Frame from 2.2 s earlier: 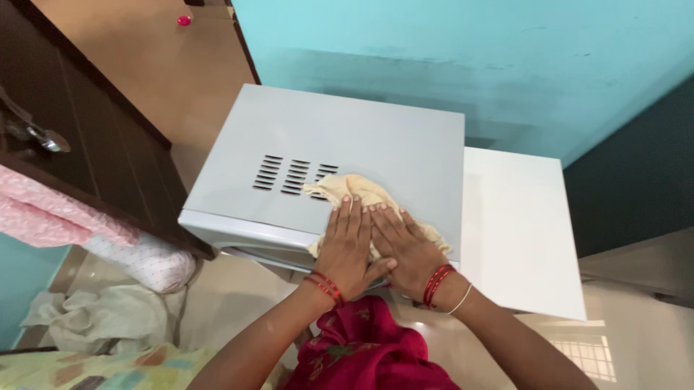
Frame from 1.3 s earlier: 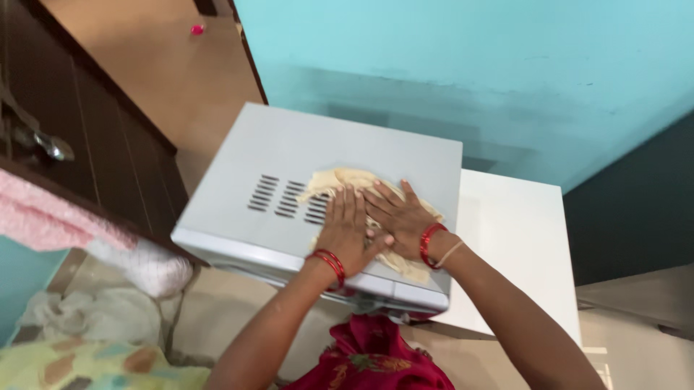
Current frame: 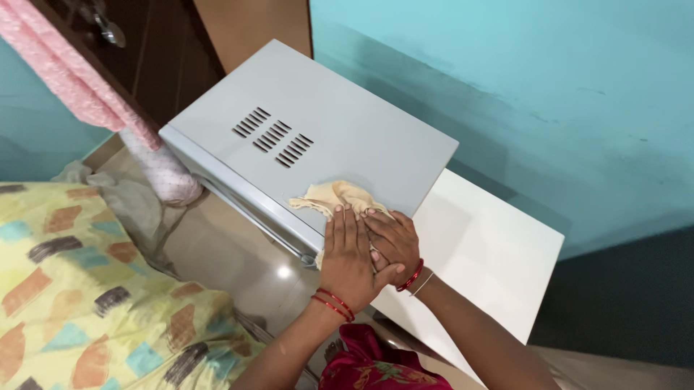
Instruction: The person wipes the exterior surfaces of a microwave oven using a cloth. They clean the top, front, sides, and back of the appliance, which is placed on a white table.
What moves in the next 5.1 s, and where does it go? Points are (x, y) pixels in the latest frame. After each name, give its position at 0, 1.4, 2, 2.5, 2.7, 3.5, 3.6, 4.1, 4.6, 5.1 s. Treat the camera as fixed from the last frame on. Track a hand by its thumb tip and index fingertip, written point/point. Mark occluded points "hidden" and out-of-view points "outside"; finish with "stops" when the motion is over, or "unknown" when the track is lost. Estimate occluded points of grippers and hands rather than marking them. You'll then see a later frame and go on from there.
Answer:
cream cleaning cloth: (347, 214) (349, 252) (347, 262) (360, 277) (357, 280) (364, 286) (361, 288) (363, 277) (368, 284) (387, 249)
left hand: (403, 266)/(357, 216) (397, 275)/(361, 271) (392, 291)/(354, 279) (411, 285)/(365, 283) (407, 286)/(364, 284) (401, 298)/(350, 295) (409, 300)/(357, 295) (420, 298)/(380, 280) (419, 288)/(383, 265) (428, 291)/(390, 260)
right hand: (372, 245)/(363, 230) (360, 278)/(362, 267) (374, 291)/(352, 271) (369, 297)/(355, 271) (372, 296)/(351, 277) (382, 310)/(361, 288) (380, 302)/(358, 284) (363, 294)/(355, 265) (366, 312)/(358, 292) (364, 304)/(353, 277)

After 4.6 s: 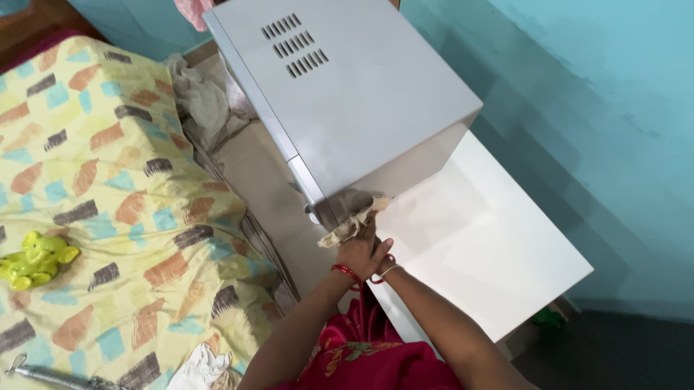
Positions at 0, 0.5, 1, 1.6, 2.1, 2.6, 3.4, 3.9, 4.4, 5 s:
cream cleaning cloth: (354, 223) (372, 187) (399, 168) (426, 169) (413, 156) (432, 122) (454, 93) (401, 95) (331, 78) (306, 112)
left hand: (392, 240)/(371, 208) (388, 236)/(365, 193) (410, 221)/(401, 179) (397, 225)/(391, 183) (382, 227)/(385, 167) (429, 194)/(438, 133) (446, 132)/(432, 97) (364, 102)/(360, 70) (297, 45)/(290, 19) (271, 52)/(254, 27)
right hand: (344, 251)/(347, 232) (333, 231)/(335, 204) (387, 193)/(406, 174) (418, 171)/(416, 174) (401, 181)/(399, 166) (410, 152)/(442, 129) (435, 112)/(448, 85) (350, 115)/(371, 75) (280, 77)/(305, 55) (279, 122)/(274, 95)

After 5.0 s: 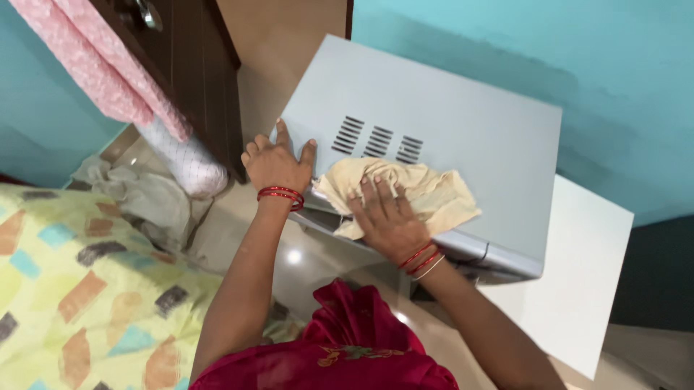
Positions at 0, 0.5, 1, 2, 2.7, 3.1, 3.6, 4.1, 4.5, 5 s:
cream cleaning cloth: (397, 195) (472, 194) (455, 201) (521, 256) (492, 233) (427, 189) (436, 210) (461, 218) (439, 225) (418, 212)
silver microwave oven: (418, 160) (447, 163) (456, 161) (487, 182) (492, 182) (500, 197) stops
left hand: (312, 143)/(277, 122) (375, 218)/(330, 191) (390, 193)/(381, 181) (490, 289)/(478, 236) (426, 239)/(427, 198) (374, 202)/(368, 161) (392, 229)/(397, 182) (394, 239)/(406, 185) (391, 249)/(392, 195) (380, 251)/(373, 204)
right hand: (365, 214)/(354, 190) (446, 235)/(441, 195) (394, 240)/(414, 188) (479, 295)/(487, 262) (413, 251)/(432, 209) (362, 204)/(365, 170) (376, 241)/(377, 215) (403, 220)/(415, 192) (398, 212)/(406, 186) (375, 221)/(369, 196)

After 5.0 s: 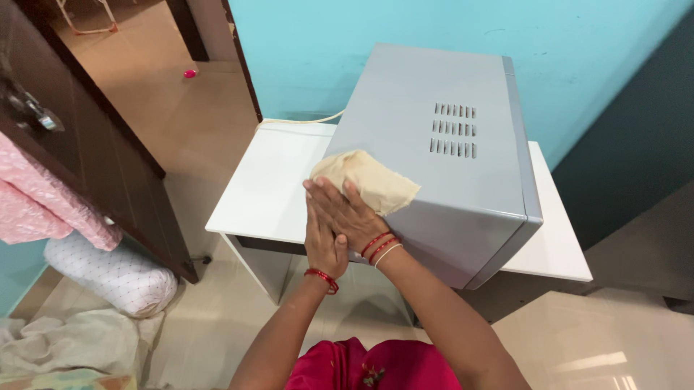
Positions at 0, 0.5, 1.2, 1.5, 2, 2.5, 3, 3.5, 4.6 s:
cream cleaning cloth: (363, 184) (339, 218) (411, 217) (467, 223) (489, 212) (466, 240) (463, 212) (391, 207) (397, 214)
left hand: (340, 236)/(315, 195) (351, 250)/(312, 216) (435, 258)/(395, 201) (471, 265)/(458, 211) (479, 252)/(475, 202) (463, 278)/(471, 231) (450, 259)/(440, 205) (388, 246)/(363, 209) (395, 248)/(370, 208)
right hand: (327, 215)/(309, 189) (321, 225)/(304, 200) (407, 227)/(402, 201) (449, 231)/(472, 205) (457, 219)/(488, 195) (452, 245)/(491, 232) (433, 216)/(459, 189) (374, 212)/(360, 189) (381, 219)/(366, 199)

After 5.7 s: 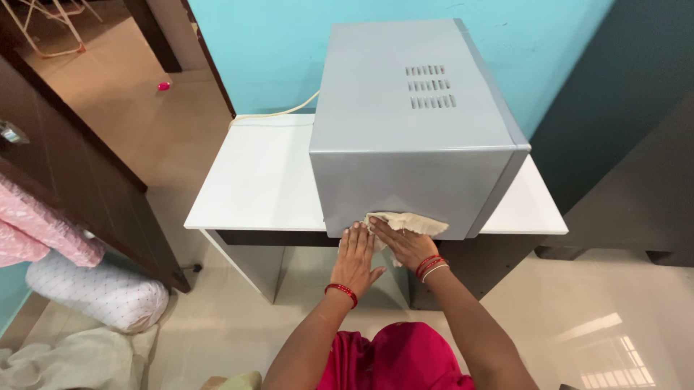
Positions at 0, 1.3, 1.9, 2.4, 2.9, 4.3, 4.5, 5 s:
cream cleaning cloth: (399, 230) (428, 234) (478, 191) (452, 242) (408, 253) (358, 218) (354, 235) (376, 234)
left hand: (384, 269)/(370, 232) (418, 265)/(415, 222) (462, 238)/(452, 186) (438, 276)/(444, 232) (397, 289)/(404, 241) (376, 261)/(349, 226) (369, 274)/(349, 238) (383, 268)/(365, 232)
right hand: (395, 240)/(375, 221) (417, 239)/(429, 221) (454, 193)/(490, 174) (441, 237)/(478, 232) (392, 259)/(418, 240) (367, 231)/(355, 209) (362, 248)/(347, 227) (394, 242)/(379, 220)

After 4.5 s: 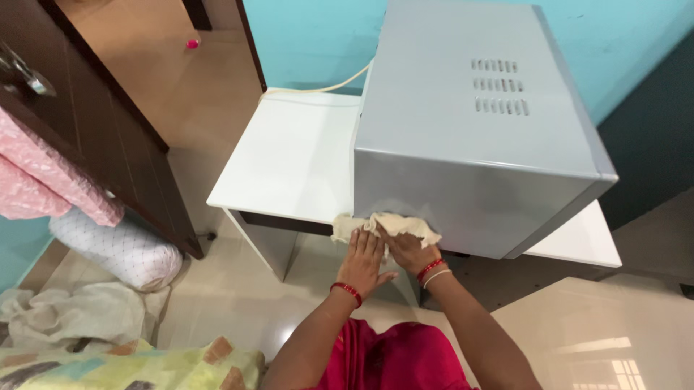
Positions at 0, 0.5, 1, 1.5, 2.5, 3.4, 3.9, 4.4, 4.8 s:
cream cleaning cloth: (385, 231) (411, 234) (474, 202) (447, 249) (506, 210) (420, 156) (417, 165) (515, 192) (596, 186)
silver microwave oven: (475, 125) (475, 125) (475, 125) (475, 125) (475, 125) (475, 125) (483, 138) (520, 130) (529, 128)
left hand: (397, 274)/(380, 234) (415, 271)/(400, 230) (476, 242)/(457, 196) (445, 280)/(442, 245) (482, 239)/(493, 211) (395, 138)/(394, 127) (401, 142)/(399, 134) (515, 204)/(489, 179) (571, 203)/(563, 184)
right hand: (391, 245)/(378, 221) (428, 244)/(415, 219) (466, 212)/(480, 189) (450, 259)/(453, 242) (504, 211)/(508, 195) (411, 167)/(428, 140) (410, 170)/(437, 143) (518, 200)/(534, 174) (587, 165)/(604, 141)

